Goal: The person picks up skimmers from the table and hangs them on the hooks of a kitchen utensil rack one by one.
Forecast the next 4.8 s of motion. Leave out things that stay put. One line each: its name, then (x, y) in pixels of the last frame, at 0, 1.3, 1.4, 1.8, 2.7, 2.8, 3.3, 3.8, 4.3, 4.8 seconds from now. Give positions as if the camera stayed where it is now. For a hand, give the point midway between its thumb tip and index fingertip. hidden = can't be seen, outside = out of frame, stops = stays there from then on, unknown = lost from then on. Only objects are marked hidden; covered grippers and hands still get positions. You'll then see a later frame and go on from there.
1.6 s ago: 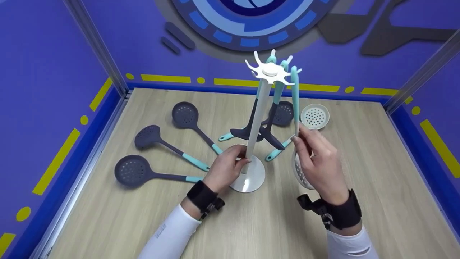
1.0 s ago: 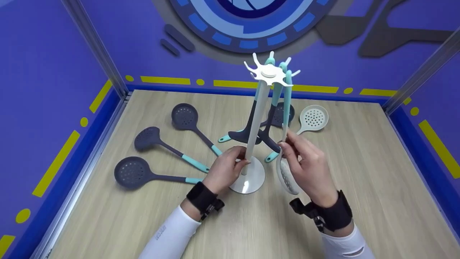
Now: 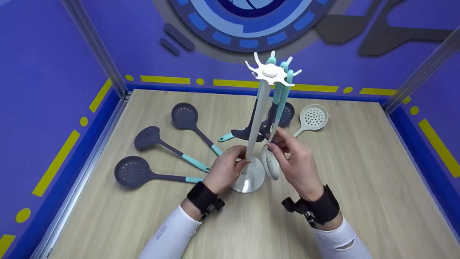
right hand: (273, 141) (272, 140) (274, 139) (281, 135) (287, 132) (288, 132) (291, 131) (295, 129) (303, 126) (306, 125)

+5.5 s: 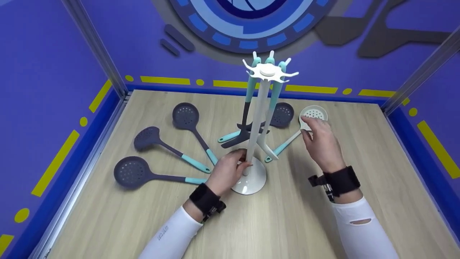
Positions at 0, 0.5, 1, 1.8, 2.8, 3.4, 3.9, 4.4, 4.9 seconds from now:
white skimmer with teal handle: (296, 135) (296, 135) (294, 135) (297, 138) (310, 136) (309, 133) hidden hidden (300, 124)
right hand: (304, 126) (301, 134) (300, 138) (298, 139) (310, 138) (314, 135) (316, 128) (313, 132) (308, 136)

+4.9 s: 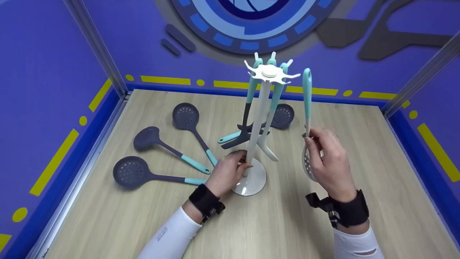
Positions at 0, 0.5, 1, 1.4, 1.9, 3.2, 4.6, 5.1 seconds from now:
white skimmer with teal handle: (308, 128) (302, 130) (294, 132) (289, 132) (286, 133) (278, 132) stops
right hand: (308, 138) (303, 140) (295, 142) (288, 145) (286, 146) (277, 146) stops

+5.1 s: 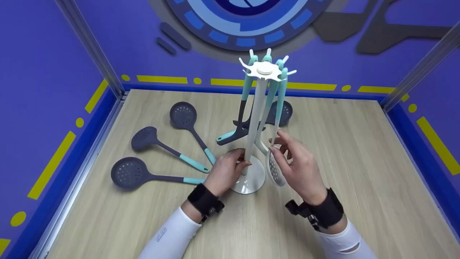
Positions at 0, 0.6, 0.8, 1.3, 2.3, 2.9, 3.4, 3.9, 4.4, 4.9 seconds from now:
right hand: (277, 143) (280, 141) (280, 140) (283, 138) (299, 128) (297, 125) (288, 124) (272, 122) (266, 125) (265, 126)

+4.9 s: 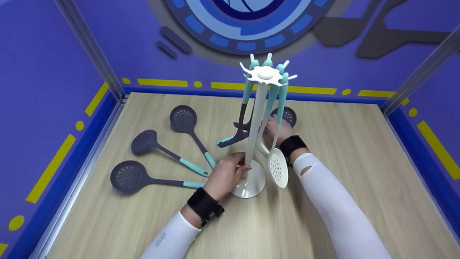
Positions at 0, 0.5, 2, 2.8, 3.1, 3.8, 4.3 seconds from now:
dark gray skimmer with teal handle: (264, 128) (270, 130) (302, 126) (310, 124) (312, 124) (311, 126) (307, 128)
right hand: (265, 130) (269, 134) (304, 137) (308, 138) (309, 138) (306, 143) (302, 145)

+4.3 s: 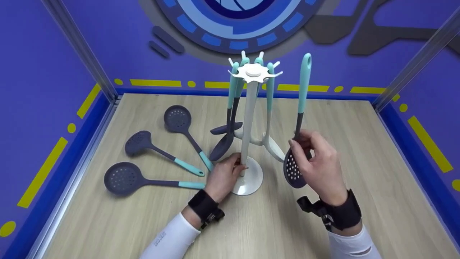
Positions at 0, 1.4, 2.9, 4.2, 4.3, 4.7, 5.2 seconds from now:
dark gray skimmer with teal handle: (298, 126) (284, 130) (267, 131) (265, 128) stops
right hand: (295, 142) (281, 147) (265, 150) (265, 146) (265, 146) (275, 142) (292, 150)

